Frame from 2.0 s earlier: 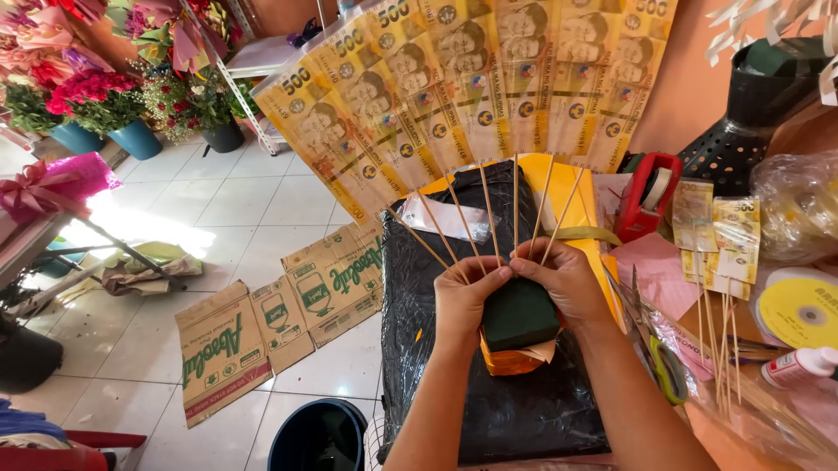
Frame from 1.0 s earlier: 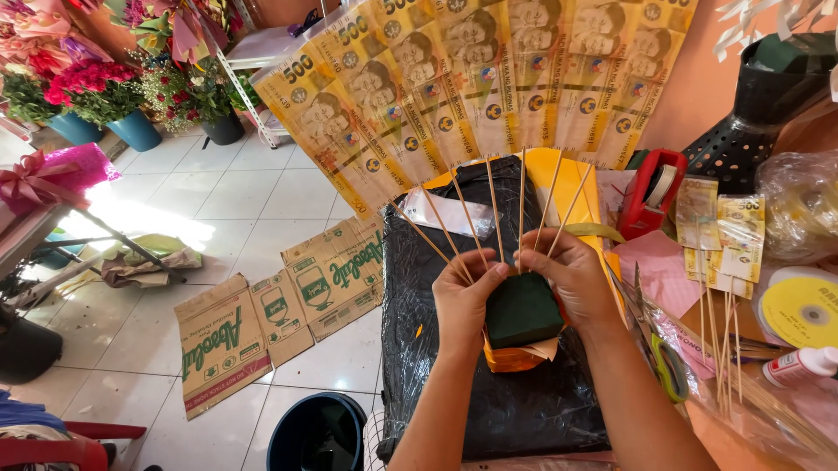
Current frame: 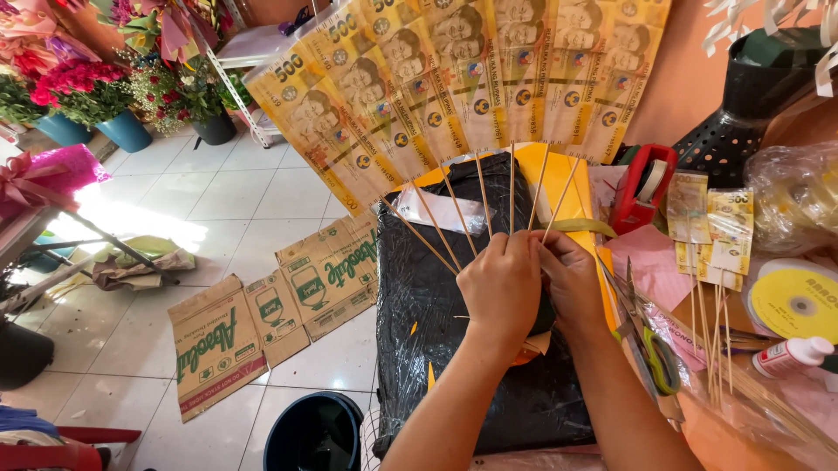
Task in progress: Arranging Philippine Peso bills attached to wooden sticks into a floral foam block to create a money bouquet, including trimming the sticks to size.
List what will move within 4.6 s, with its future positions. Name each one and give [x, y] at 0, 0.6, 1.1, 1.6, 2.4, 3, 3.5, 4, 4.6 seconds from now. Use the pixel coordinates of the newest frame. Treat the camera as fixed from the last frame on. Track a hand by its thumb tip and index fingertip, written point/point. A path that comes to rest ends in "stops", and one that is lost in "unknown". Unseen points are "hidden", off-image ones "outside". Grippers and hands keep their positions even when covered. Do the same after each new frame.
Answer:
green floral foam block with a fan of peso bills: [542, 311] [542, 310] [515, 306] stops
left hand: [533, 239]/[523, 240] [526, 236]/[519, 242] [449, 267]/[428, 251] [453, 265]/[453, 261] [456, 271]/[455, 267] [428, 236]/[423, 224] [343, 137]/[339, 127] [356, 132]/[341, 123] [485, 247]/[476, 228]
right hand: [534, 239]/[530, 233] [528, 248]/[527, 238] [541, 266]/[535, 242] [521, 293]/[521, 249] [520, 294]/[521, 258] [521, 296]/[521, 260] [517, 293]/[518, 257] [518, 293]/[519, 259] [526, 296]/[523, 257]

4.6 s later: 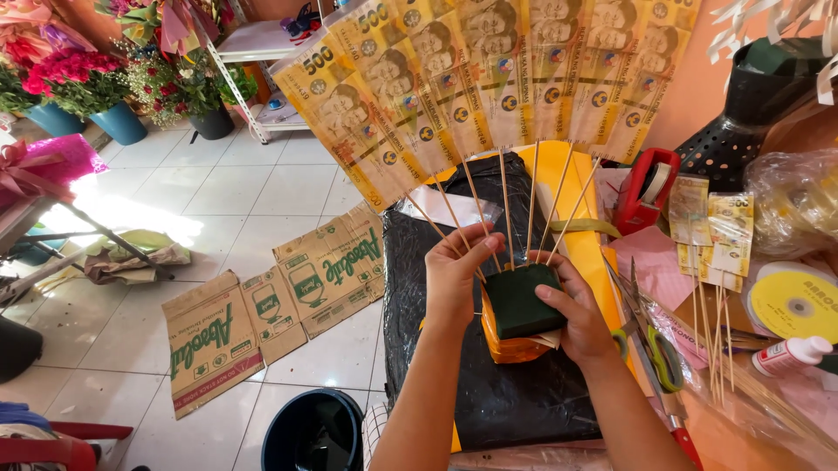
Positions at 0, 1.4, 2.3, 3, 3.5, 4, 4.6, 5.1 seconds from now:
left hand: [499, 242]/[490, 224] [521, 257]/[508, 240] [521, 257]/[508, 250] [541, 343]/[473, 272] [527, 340]/[502, 284] stops
right hand: [538, 291]/[534, 254] [557, 274]/[545, 241] [539, 254]/[540, 244] [545, 256]/[550, 235] [539, 258]/[539, 244] [546, 251]/[543, 243] [555, 240]/[554, 237] [556, 246]/[555, 238]

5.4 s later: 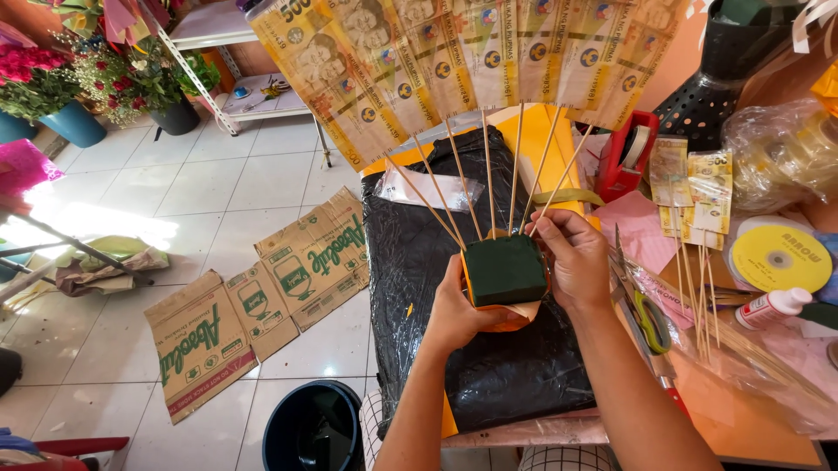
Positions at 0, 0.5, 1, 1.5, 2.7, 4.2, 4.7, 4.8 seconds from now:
green floral foam block with a fan of peso bills: [505, 271] [504, 270] [488, 265] [490, 264] [495, 254] stops
500-peso bill on a wooden stick: [669, 173] [669, 173] [669, 173] [677, 175] [416, 270] [353, 289] [356, 271] [353, 293]
left hand: [517, 316]/[483, 265] [518, 315]/[483, 266] [517, 306]/[474, 253] [495, 304]/[449, 259] [508, 363]/[518, 359] [444, 363]/[454, 362] [438, 367]/[435, 340] [431, 367]/[430, 345]
right hand: [541, 218]/[537, 212] [541, 217]/[539, 211] [708, 249]/[716, 234] [671, 287]/[681, 304] [570, 426]/[564, 438] [423, 128]/[439, 62] [487, 211]/[501, 158] [604, 234]/[620, 206]

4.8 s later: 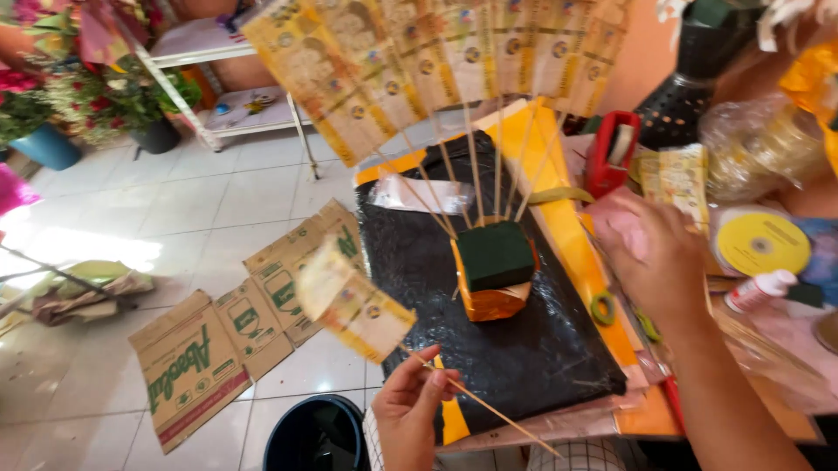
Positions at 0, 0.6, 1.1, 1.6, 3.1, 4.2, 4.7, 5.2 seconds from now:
500-peso bill on a wooden stick: [356, 301] [392, 307] [363, 297] [454, 242] [427, 240] [383, 226] [418, 79] [454, 71]
green-handled scissors: [618, 298] [612, 279] [674, 297] [667, 436] [650, 420] [655, 398] [653, 304] [628, 262]
left hand: [441, 369]/[438, 348] [498, 345]/[498, 341] [472, 338]/[483, 341] [565, 314]/[574, 317] [542, 306]/[554, 310] [497, 284]/[506, 285] [459, 161]/[473, 161] [471, 140]/[484, 145]
right hand: [603, 228]/[616, 200] [598, 300]/[632, 285] [680, 328]/[671, 320] outside/[657, 444] [647, 467]/[613, 408] [640, 453]/[653, 437] [648, 308]/[660, 279] [597, 296]/[595, 268]

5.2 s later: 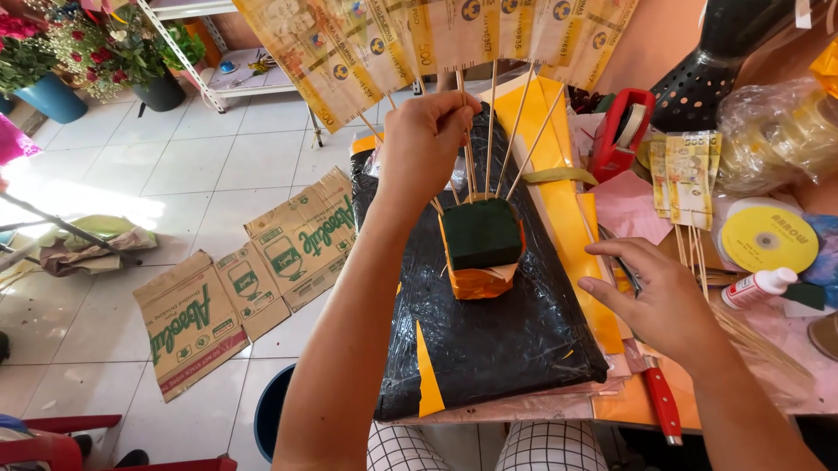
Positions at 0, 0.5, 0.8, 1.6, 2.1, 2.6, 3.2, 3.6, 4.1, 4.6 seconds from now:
500-peso bill on a wooden stick: [452, 33] [445, 40] [447, 42] [448, 54] [455, 63] [456, 73] [456, 77] [455, 80] [457, 79] [464, 102]
left hand: [463, 110]/[478, 116] [458, 110]/[474, 118] [457, 111]/[474, 119] [454, 125]/[473, 134] [462, 147]/[477, 144] [468, 171]/[474, 166] [469, 170]/[469, 180] [468, 180]/[467, 194] [470, 185]/[468, 197] [478, 193]/[467, 187]
right hand: [584, 283]/[586, 254] [570, 292]/[570, 264] [566, 292]/[566, 267] [556, 292]/[555, 268] [528, 256]/[549, 211] [495, 235]/[515, 199] [494, 235]/[514, 199] [490, 235]/[508, 198] [490, 236]/[506, 201] [528, 243]/[544, 206]

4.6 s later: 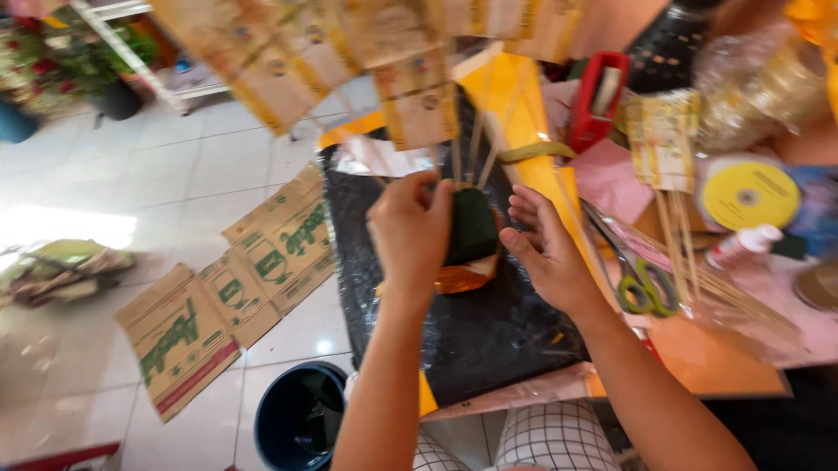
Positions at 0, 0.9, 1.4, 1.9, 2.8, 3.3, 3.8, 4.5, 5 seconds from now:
500-peso bill on a wooden stick: [668, 141] [668, 141] [693, 118] [545, 228] [293, 304] [323, 305] [335, 302] [338, 301] [321, 303]
green-handled scissors: [631, 264] [631, 264] [631, 264] [631, 264] [680, 288] [586, 429] [578, 404] [586, 417] [578, 420]
left hand: [446, 184]/[434, 179] [537, 283]/[539, 277] [561, 308]/[565, 306] [607, 338]/[602, 317] [389, 326]/[395, 316] [416, 327]/[426, 323] [432, 339]/[445, 336] [437, 345]/[448, 341] [426, 355]/[439, 349]
right hand: [503, 231]/[516, 189] [695, 236]/[693, 236] [700, 238]/[703, 242] [648, 415]/[652, 417] [694, 317]/[687, 294] outside/[591, 462] outside/[581, 433] outside/[598, 455] [583, 446]/[590, 457]

